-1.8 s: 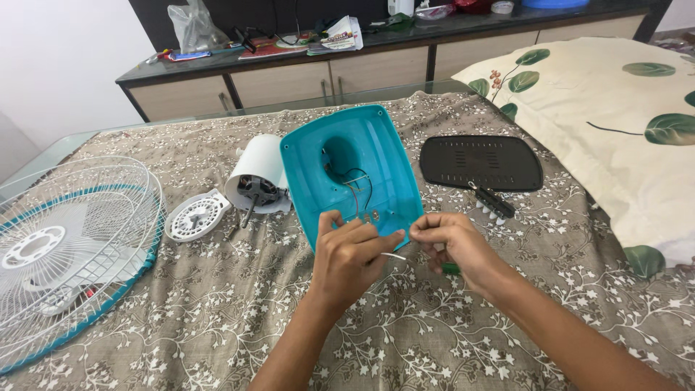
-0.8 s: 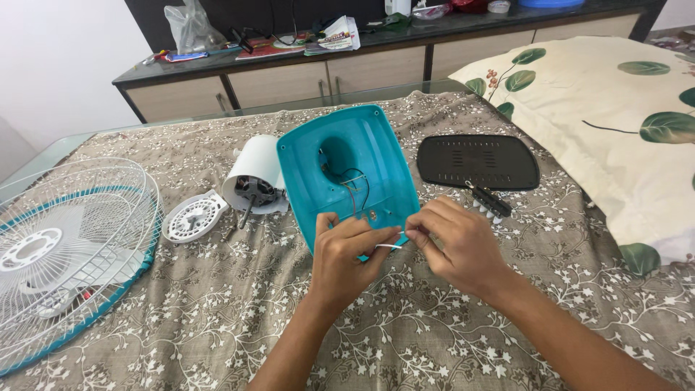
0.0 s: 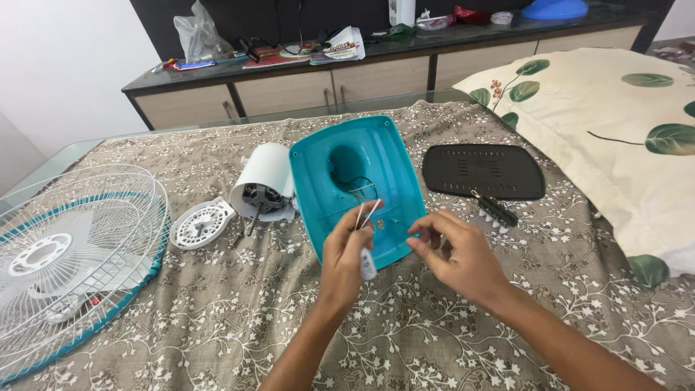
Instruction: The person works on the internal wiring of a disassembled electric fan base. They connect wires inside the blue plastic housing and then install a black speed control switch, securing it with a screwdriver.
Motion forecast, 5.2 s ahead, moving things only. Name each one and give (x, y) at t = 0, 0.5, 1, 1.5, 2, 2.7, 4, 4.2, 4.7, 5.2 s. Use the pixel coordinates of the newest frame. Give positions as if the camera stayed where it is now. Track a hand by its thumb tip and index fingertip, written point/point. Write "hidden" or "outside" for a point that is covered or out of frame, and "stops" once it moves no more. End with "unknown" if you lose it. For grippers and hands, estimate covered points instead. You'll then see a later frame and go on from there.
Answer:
teal plastic fan base: (356, 190) (356, 190) (356, 190) (356, 190) (356, 190) (330, 203) (343, 199) stops
white capacitor with wires: (367, 264) (403, 246) (458, 216) (461, 221) (461, 224) stops
left hand: (367, 234)/(378, 206) (394, 238)/(378, 198) (384, 238)/(389, 216) (346, 218)/(347, 206) (315, 218)/(293, 179) (301, 233)/(310, 190) (338, 214)/(335, 196) (337, 214)/(332, 199) (333, 214)/(336, 200) (329, 215)/(330, 204)
right hand: (413, 245)/(415, 236) (401, 260)/(404, 238) (453, 223)/(464, 206) (456, 228)/(466, 217) (425, 235)/(427, 217) (360, 226)/(360, 213) (347, 208)/(346, 197) (347, 209)/(344, 201) (346, 214)/(349, 204) (358, 208)/(356, 201)

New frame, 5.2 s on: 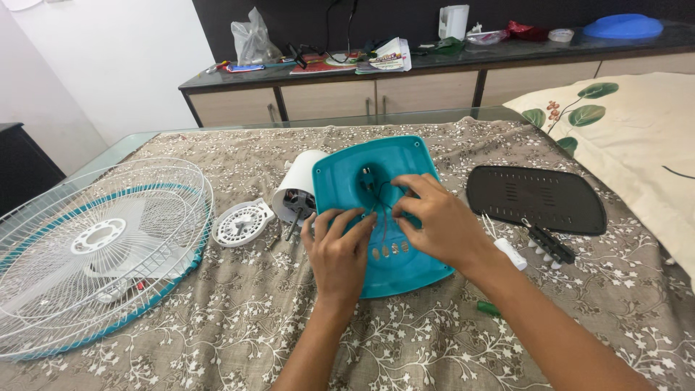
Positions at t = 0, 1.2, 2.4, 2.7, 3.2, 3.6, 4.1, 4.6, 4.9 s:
teal plastic fan base: (382, 215) (385, 216) (391, 216) (392, 214) (389, 216) (393, 214) (400, 216) stops
black speed switch with white buttons: (551, 245) (551, 245) (551, 245) (551, 245) (549, 241) (548, 238) (546, 234) (523, 214) (479, 243)
left hand: (371, 228)/(373, 217) (372, 224)/(373, 210) (375, 224)/(369, 197) (357, 235)/(366, 192) (341, 220)/(304, 189) (372, 233)/(353, 214) (378, 236)/(358, 214) (411, 246)/(379, 216) (462, 284)/(447, 230)
right hand: (401, 223)/(400, 216) (387, 213)/(388, 201) (407, 220)/(399, 213) (414, 216)/(398, 199) (446, 205)/(439, 188) (516, 239)/(512, 221) (546, 246)/(558, 210) (522, 235)/(541, 187) (484, 255)/(492, 199)

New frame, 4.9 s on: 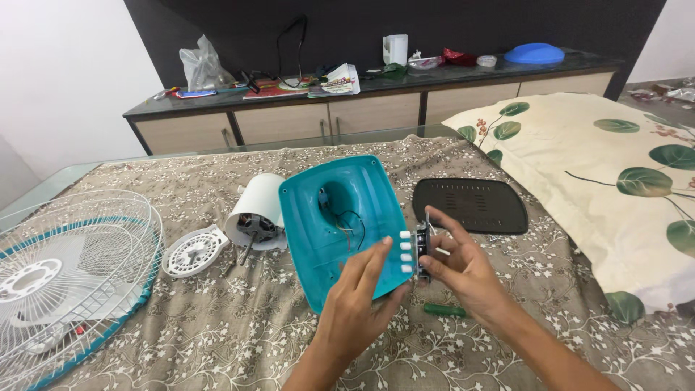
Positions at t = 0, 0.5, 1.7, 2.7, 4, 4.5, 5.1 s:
black speed switch with white buttons: (418, 251) (406, 263) (407, 273) (382, 274) (359, 266) (358, 275) (374, 271)
left hand: (403, 290)/(384, 242) (399, 290)/(394, 243) (396, 294)/(390, 258) (306, 232)/(295, 226) (346, 275)/(329, 247) (312, 247)/(310, 238) (381, 284)/(380, 247)
right hand: (422, 262)/(426, 210) (413, 270)/(421, 226) (414, 293)/(412, 259) (412, 278)/(404, 261) (384, 266)/(383, 252) (388, 272)/(384, 263) (396, 277)/(393, 269)

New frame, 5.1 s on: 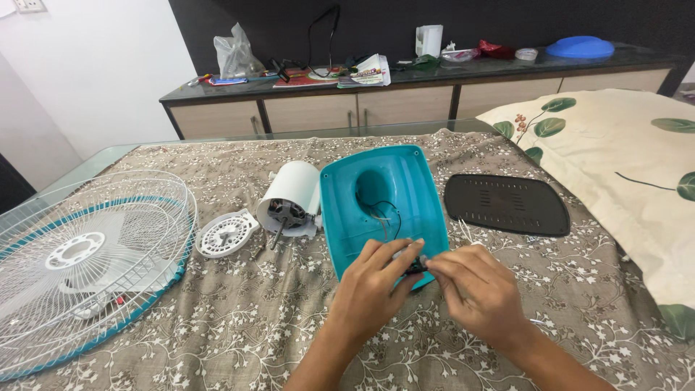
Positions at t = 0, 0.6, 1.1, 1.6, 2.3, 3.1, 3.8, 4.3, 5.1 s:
black speed switch with white buttons: (416, 265) (409, 254) (400, 268) (398, 261) (402, 261) (397, 255) (397, 254) (394, 257) (396, 260)
left hand: (420, 279)/(422, 240) (418, 271)/(398, 229) (352, 230)/(303, 209) (392, 266)/(354, 229) (390, 261)/(351, 227) (390, 267)/(349, 225) (389, 265)/(348, 226) (392, 267)/(348, 227) (365, 242)/(351, 227)
right hand: (435, 272)/(434, 264) (431, 267)/(430, 245) (426, 273)/(421, 255) (417, 266)/(414, 249) (424, 256)/(424, 247) (423, 282)/(410, 258) (416, 283)/(406, 254) (407, 271)/(403, 245) (407, 270)/(406, 247)

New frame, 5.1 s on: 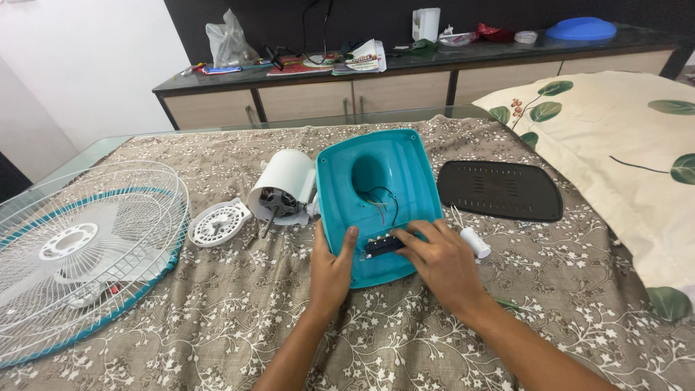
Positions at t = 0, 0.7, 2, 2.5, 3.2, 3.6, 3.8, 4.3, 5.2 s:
black speed switch with white buttons: (386, 245) (386, 245) (389, 245) (385, 243) (387, 240) (387, 239) (391, 238) stops
left hand: (354, 227)/(341, 214) (359, 234)/(337, 217) (357, 235)/(343, 219) (357, 234)/(344, 219) (373, 239)/(350, 218) (380, 251)/(350, 214) (379, 250)/(349, 214) (380, 251)/(348, 214) (371, 256)/(357, 222)
right hand: (397, 255)/(395, 232) (397, 256)/(395, 232) (402, 255)/(401, 232) (398, 253)/(395, 231) (400, 250)/(397, 227) (402, 250)/(396, 225) (408, 249)/(402, 213) (419, 247)/(415, 222) (418, 244)/(414, 225)

